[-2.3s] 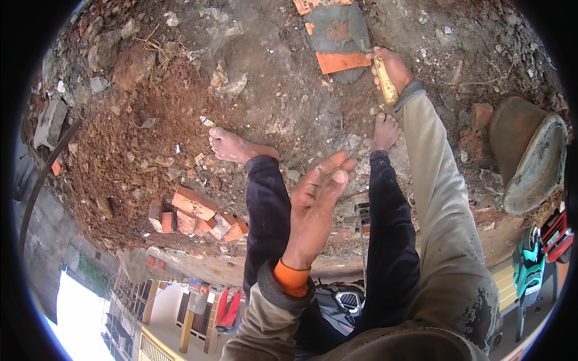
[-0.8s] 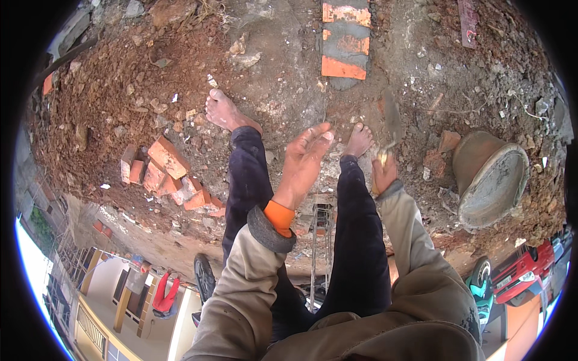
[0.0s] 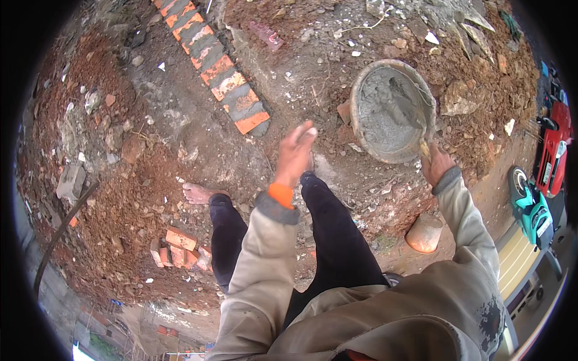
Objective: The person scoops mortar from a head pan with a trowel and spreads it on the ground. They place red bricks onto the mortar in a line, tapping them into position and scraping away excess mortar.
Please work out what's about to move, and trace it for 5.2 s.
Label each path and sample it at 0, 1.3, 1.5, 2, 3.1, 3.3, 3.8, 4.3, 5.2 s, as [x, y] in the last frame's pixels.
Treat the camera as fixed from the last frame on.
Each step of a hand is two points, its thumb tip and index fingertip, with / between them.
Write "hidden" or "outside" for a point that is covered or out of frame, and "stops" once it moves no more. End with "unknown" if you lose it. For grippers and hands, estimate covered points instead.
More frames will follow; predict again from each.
steel trowel with yellowish wooden handle: [418, 131] [402, 148] [401, 162] [401, 181] [305, 189] [291, 193] [296, 159] [292, 161] [287, 152]
left hand: [313, 132]/[311, 126] [249, 168]/[246, 162] [201, 212]/[200, 211] [222, 197]/[219, 192] [202, 220]/[190, 207] [202, 216]/[190, 204] [201, 214]/[190, 204] [195, 217]/[189, 210] [188, 226]/[178, 220]
right hand: [425, 154]/[431, 137] [397, 151]/[396, 143] [399, 154]/[399, 149] [398, 160]/[397, 158] [311, 205]/[314, 190] [300, 204]/[302, 190] [301, 169]/[309, 160] [297, 164]/[299, 163] [297, 155]/[304, 148]

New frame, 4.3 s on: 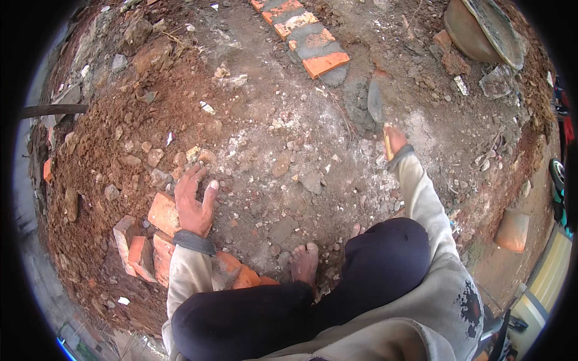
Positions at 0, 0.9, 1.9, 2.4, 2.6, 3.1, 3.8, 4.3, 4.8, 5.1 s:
steel trowel with yellowish wooden handle: [380, 117] [370, 112] [388, 100] [392, 130] [396, 150] [467, 92] [502, 49] [499, 49] [517, 62] [517, 62]
round mortar bucket with wire handle: [484, 32] [484, 32] [484, 32] [484, 32] [484, 32] [484, 32] [484, 32] [484, 32] [484, 32] [495, 27]
left hand: [215, 184]/[205, 170] [197, 205]/[180, 187] unknown
right hand: [385, 127]/[384, 131] [380, 121]/[386, 114] [420, 103]/[410, 98] [401, 138]/[401, 140] [402, 152]/[404, 152] [480, 133]/[482, 113] [506, 62]/[511, 61] [495, 49]/[494, 52] [460, 15]/[467, 15] [469, 5]/[471, 5]

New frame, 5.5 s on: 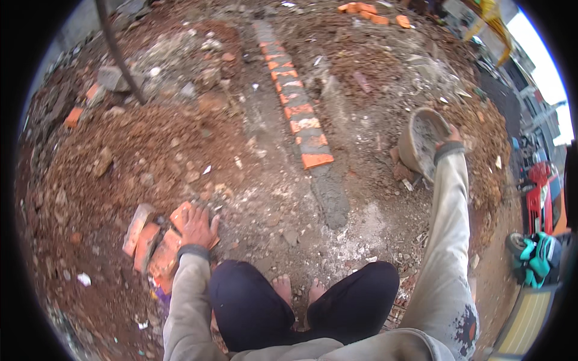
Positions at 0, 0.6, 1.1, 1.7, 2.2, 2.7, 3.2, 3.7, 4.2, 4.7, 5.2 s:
steel trowel with yellowish wooden handle: [424, 180] [344, 246] [385, 234] [421, 282] [407, 293] [412, 290] [412, 289] [413, 275] [375, 267] [331, 255] [286, 240]
round mortar bucket with wire handle: [425, 144] [306, 220] [356, 212] [415, 258] [404, 268] [412, 267] [411, 266] [402, 248] [337, 230] [287, 169] [251, 204]
rough reddish-brown brick fragment: [401, 170] [401, 170] [401, 170] [401, 170] [347, 215] [359, 224] hidden hidden hidden hidden hidden
left hand: [218, 217]/[207, 207] [212, 212]/[203, 204] [209, 210]/[200, 198] [232, 198]/[227, 185] [339, 233]/[345, 220] [360, 223]/[358, 219] [405, 241]/[396, 227] [392, 281]/[377, 257] [309, 227]/[291, 214] [200, 206]/[194, 202] [223, 201]/[216, 198]
right hand: [456, 124]/[451, 131] [386, 149]/[390, 170] [444, 188]/[430, 200] [464, 257]/[456, 265] [449, 275]/[443, 279] [446, 272]/[439, 278] [450, 270]/[443, 274] [455, 253]/[442, 258] [411, 191]/[393, 190] [264, 162]/[258, 171] [283, 223]/[296, 215]

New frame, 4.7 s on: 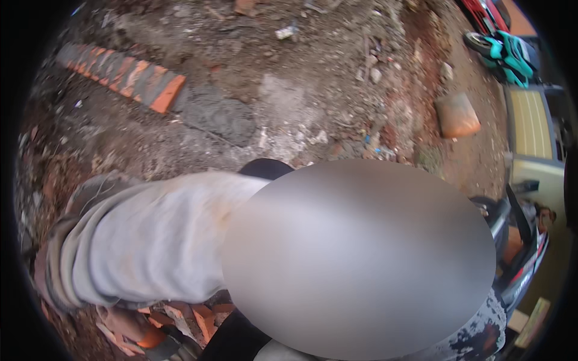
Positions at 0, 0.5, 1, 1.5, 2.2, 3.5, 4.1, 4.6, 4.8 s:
steel trowel with yellowish wooden handle: [206, 243] [152, 265] [157, 240] [141, 237] [206, 151] [263, 124] [261, 132] [255, 122] [256, 114]
round mortar bucket with wire handle: [95, 191] [111, 259] [109, 266] [109, 267] [117, 250] [118, 245] stops
left hand: [99, 301]/[98, 298] [96, 286]/[94, 287] [103, 289]/[84, 273] [110, 291]/[90, 278] [105, 287]/[94, 282] stops
right hand: [50, 262]/[60, 267] [131, 261]/[135, 233] [167, 256]/[166, 239] [158, 247]/[136, 229] [244, 167]/[221, 143] [273, 128]/[278, 124] [267, 132]/[261, 141] [266, 147]/[268, 136] [271, 138]/[271, 126]

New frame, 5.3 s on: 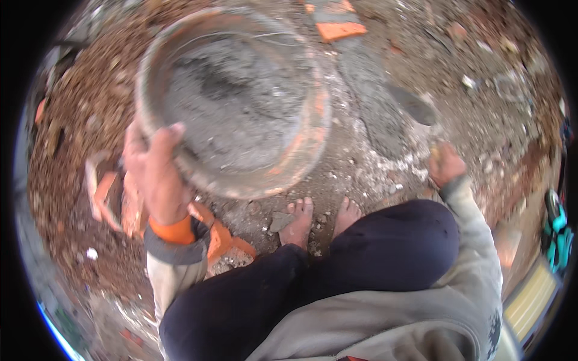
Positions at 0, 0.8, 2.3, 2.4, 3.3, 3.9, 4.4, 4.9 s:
steel trowel with yellowish wooden handle: [424, 120] [308, 86] [446, 157] [448, 158] [404, 175] [399, 179] [431, 102] [379, 58]
round mortar bucket with wire handle: [233, 103] [231, 105] [247, 109] [248, 107] [251, 107] [254, 104] [251, 101] [250, 106]
left hand: [178, 123]/[165, 95] [191, 107]/[183, 94] [183, 107]/[181, 98] [182, 108]/[180, 98] [167, 117]/[167, 101] [171, 110]/[174, 94] [192, 109]/[176, 87] [202, 112]/[184, 84]
right hand: [434, 157]/[436, 141] [336, 128]/[327, 100] [462, 200]/[447, 168] [456, 197]/[446, 167] [411, 191]/[417, 190] [411, 192]/[417, 190] [452, 149]/[455, 129] [411, 119]/[408, 85]

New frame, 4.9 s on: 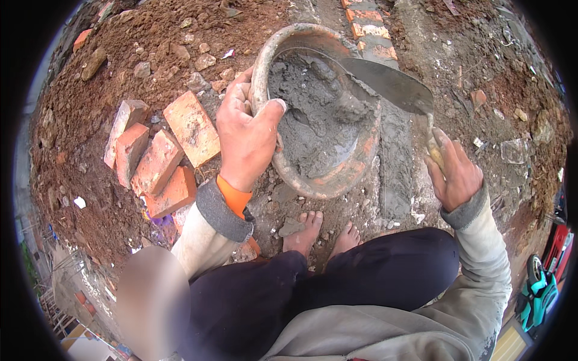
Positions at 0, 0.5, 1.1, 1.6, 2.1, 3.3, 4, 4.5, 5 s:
steel trowel with yellowish wooden handle: [417, 104] [355, 125] [358, 176] [369, 165] [460, 199] [419, 190] [398, 170] [401, 183] [405, 140]
round mortar bucket with wire handle: [316, 111] [314, 112] [322, 124] [322, 119] [307, 121] [317, 121] stops
left hand: [276, 101]/[263, 72] [276, 106]/[270, 88] [286, 106]/[281, 95] [276, 106]/[269, 69] [253, 105]/[251, 82] [262, 105]/[258, 83] [262, 103]/[259, 82] [266, 104]/[261, 80] [267, 106]/[261, 81]
right hand: [430, 157]/[434, 129] [379, 156]/[372, 130] [371, 205]/[358, 188] [396, 197]/[380, 178] [464, 232]/[460, 210] [433, 195]/[436, 187] [405, 183]/[403, 186] [411, 196]/[417, 196] [414, 157]/[420, 154]

